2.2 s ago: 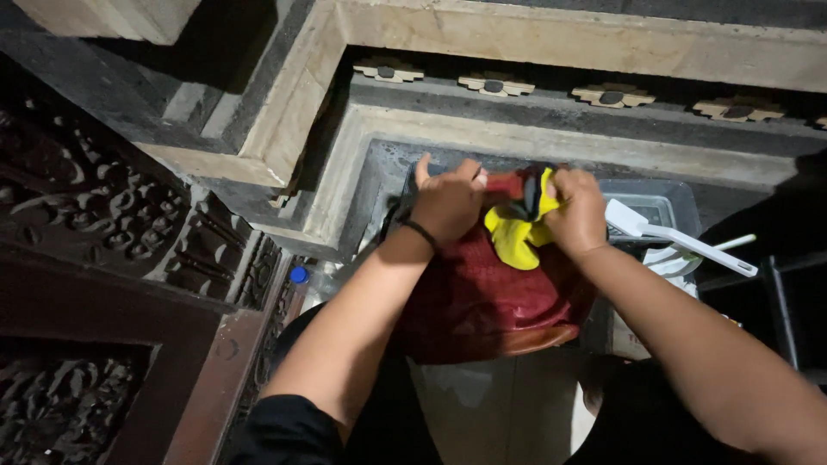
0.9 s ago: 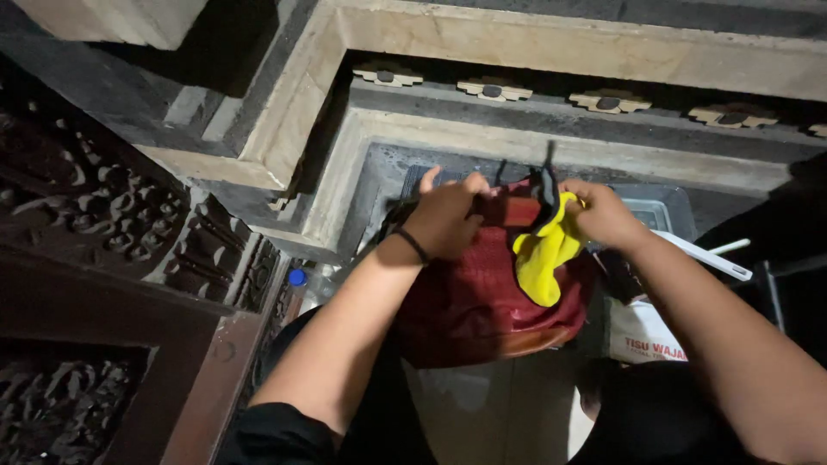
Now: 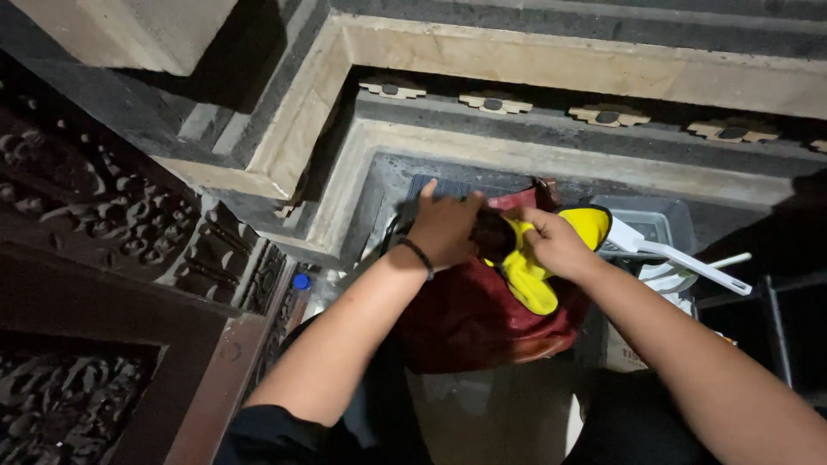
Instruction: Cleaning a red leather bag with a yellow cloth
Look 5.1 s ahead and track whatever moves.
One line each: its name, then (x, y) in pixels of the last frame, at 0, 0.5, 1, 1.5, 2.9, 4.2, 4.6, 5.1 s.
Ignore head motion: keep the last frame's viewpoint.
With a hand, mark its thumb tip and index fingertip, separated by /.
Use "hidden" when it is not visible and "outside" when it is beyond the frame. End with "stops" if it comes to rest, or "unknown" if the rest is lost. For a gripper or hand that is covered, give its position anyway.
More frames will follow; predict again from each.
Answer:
yellow cloth with dark edging: (540, 256) (538, 253) (536, 256) (538, 261) (535, 242) (527, 254) (524, 242) (528, 238)
left hand: (471, 246)/(478, 197) (476, 248)/(482, 210) (477, 254)/(484, 224) (466, 238)/(466, 208) (475, 235)/(480, 208) (476, 232)/(475, 197) (469, 228)/(468, 193) (476, 228)/(474, 200)
right hand: (522, 238)/(515, 243) (518, 223)/(506, 219) (497, 241)/(492, 237) (534, 226)/(530, 225) (482, 226)/(480, 219) (512, 235)/(513, 221) (497, 228)/(494, 221) (513, 228)/(507, 203)

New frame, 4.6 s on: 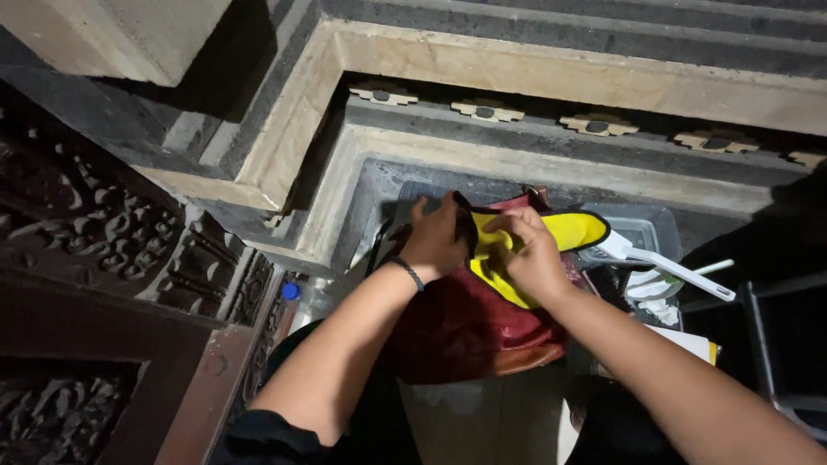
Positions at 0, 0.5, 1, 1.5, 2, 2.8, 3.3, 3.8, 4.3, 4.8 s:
left hand: (463, 238)/(462, 202) (471, 238)/(469, 210) (471, 243)/(472, 215) (472, 243)/(475, 217) (468, 242)/(470, 216) (483, 244)/(475, 220) (482, 250)/(477, 227) (481, 255)/(476, 229) (486, 256)/(482, 233) (472, 242)/(466, 217)
right hand: (492, 238)/(490, 232) (507, 238)/(502, 213) (501, 238)/(504, 235) (501, 240)/(503, 243) (504, 245)/(507, 244) (507, 248)/(513, 205) (506, 238)/(506, 226) (499, 248)/(492, 234) (509, 246)/(505, 241) (546, 229)/(540, 222)

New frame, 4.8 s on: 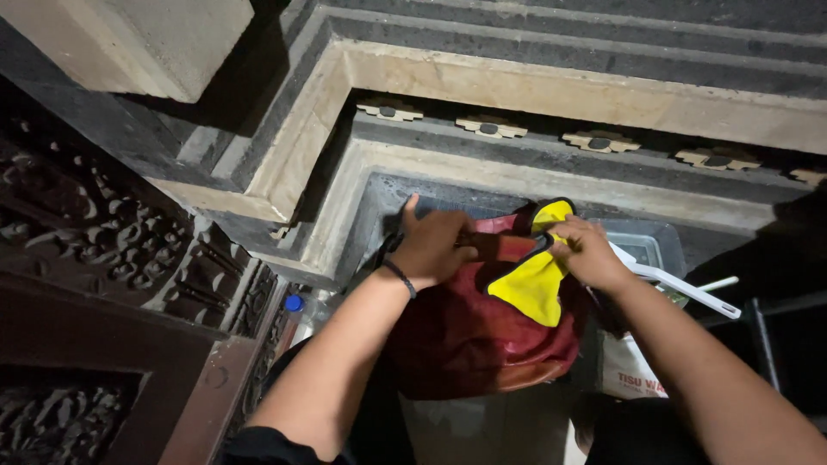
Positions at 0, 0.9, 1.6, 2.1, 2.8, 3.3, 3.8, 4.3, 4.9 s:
yellow cloth with dark edging: (538, 269) (527, 276) (525, 268) (519, 266) (524, 271) (517, 271) (529, 267) (519, 273) (525, 266)
left hand: (477, 255)/(470, 231) (484, 277)/(491, 245) (471, 264)/(479, 230) (485, 262)/(484, 242) (483, 257)/(483, 236) (482, 261)/(485, 240) (475, 256)/(475, 236) (482, 265)/(484, 243) (483, 255)/(482, 227)
right hand: (550, 244)/(543, 237) (491, 278)/(501, 263) (531, 260)/(532, 248) (507, 268)/(504, 245) (538, 262)/(531, 241) (524, 266)/(516, 244) (539, 261)/(530, 239) (524, 266)/(514, 244) (535, 253)/(533, 241)

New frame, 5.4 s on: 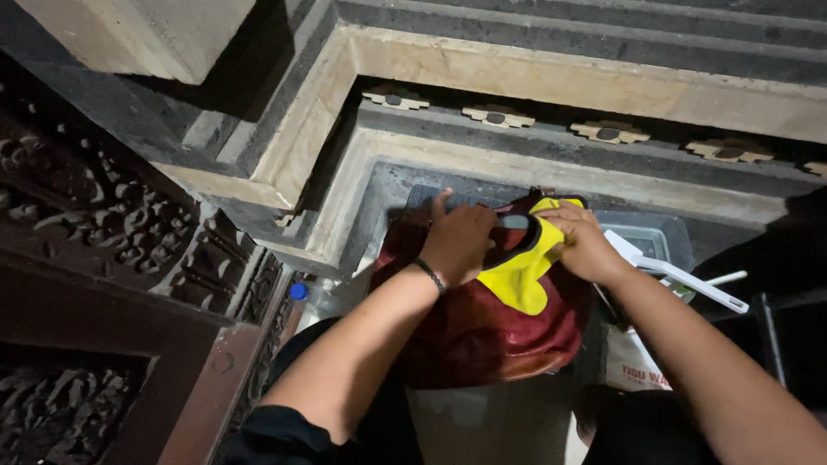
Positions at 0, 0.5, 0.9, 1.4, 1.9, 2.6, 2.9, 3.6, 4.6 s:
yellow cloth with dark edging: (530, 261) (531, 257) (531, 253) (536, 245) (527, 239) (528, 221) (529, 230) (519, 226) (542, 235)
left hand: (494, 242)/(490, 225) (492, 237)/(491, 215) (495, 231)/(491, 218) (501, 230)/(500, 216) (491, 217)/(489, 208) (495, 220)/(495, 211) (498, 225)/(500, 218) (498, 238)/(496, 224) (445, 239)/(448, 208)
right hand: (545, 249)/(536, 231) (549, 232)/(540, 216) (551, 223)/(540, 205) (543, 229)/(536, 210) (537, 225)/(541, 214) (534, 226)/(544, 211) (524, 227)/(523, 219) (528, 233)/(524, 218) (542, 238)/(543, 233)

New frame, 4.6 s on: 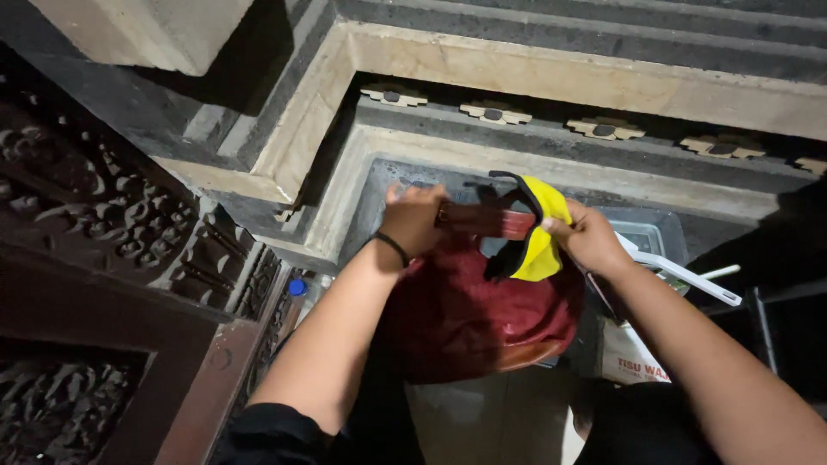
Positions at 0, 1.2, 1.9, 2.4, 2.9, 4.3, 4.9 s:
yellow cloth with dark edging: (538, 230) (511, 237) (519, 264) (512, 265) (522, 252) (515, 254) (514, 254)
left hand: (442, 234)/(445, 203) (462, 240)/(459, 204) (463, 255)/(482, 208) (468, 251)/(478, 213) (461, 240)/(461, 211) (474, 254)/(482, 221) (481, 260)/(476, 223)
right hand: (538, 232)/(539, 227) (500, 237)/(501, 189) (477, 258)/(487, 252) (498, 238)/(504, 254) (538, 238)/(529, 234) (493, 252)/(500, 243) (529, 252)/(531, 223)

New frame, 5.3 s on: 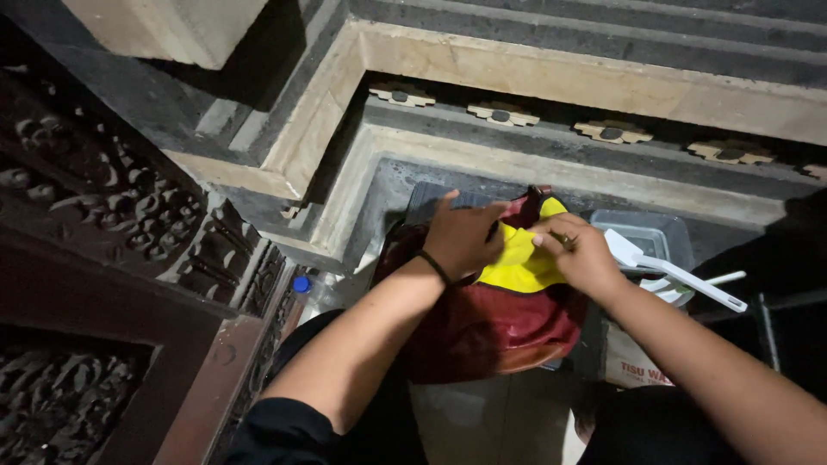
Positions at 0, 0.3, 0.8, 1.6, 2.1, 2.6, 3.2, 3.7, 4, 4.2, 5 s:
yellow cloth with dark edging: (522, 253) (523, 253) (526, 256) (527, 253) (529, 255) (535, 255) stops
left hand: (502, 233)/(503, 214) (505, 240)/(508, 226) (481, 251)/(498, 227) (483, 253)/(506, 227) (476, 248)/(497, 222) (490, 252)/(497, 220) (491, 255)/(491, 229) (493, 244)/(486, 235) (493, 246)/(490, 239) (502, 252)/(496, 247) (478, 233)/(483, 225)
right hand: (533, 237)/(531, 233) (506, 249)/(507, 238) (526, 247)/(521, 238) (514, 246)/(515, 245) (524, 241)/(526, 237) (538, 240)/(540, 239) (526, 245)/(527, 239) (527, 249)/(529, 245) (525, 247)/(527, 242) (509, 247)/(507, 246) (540, 238)/(540, 232)

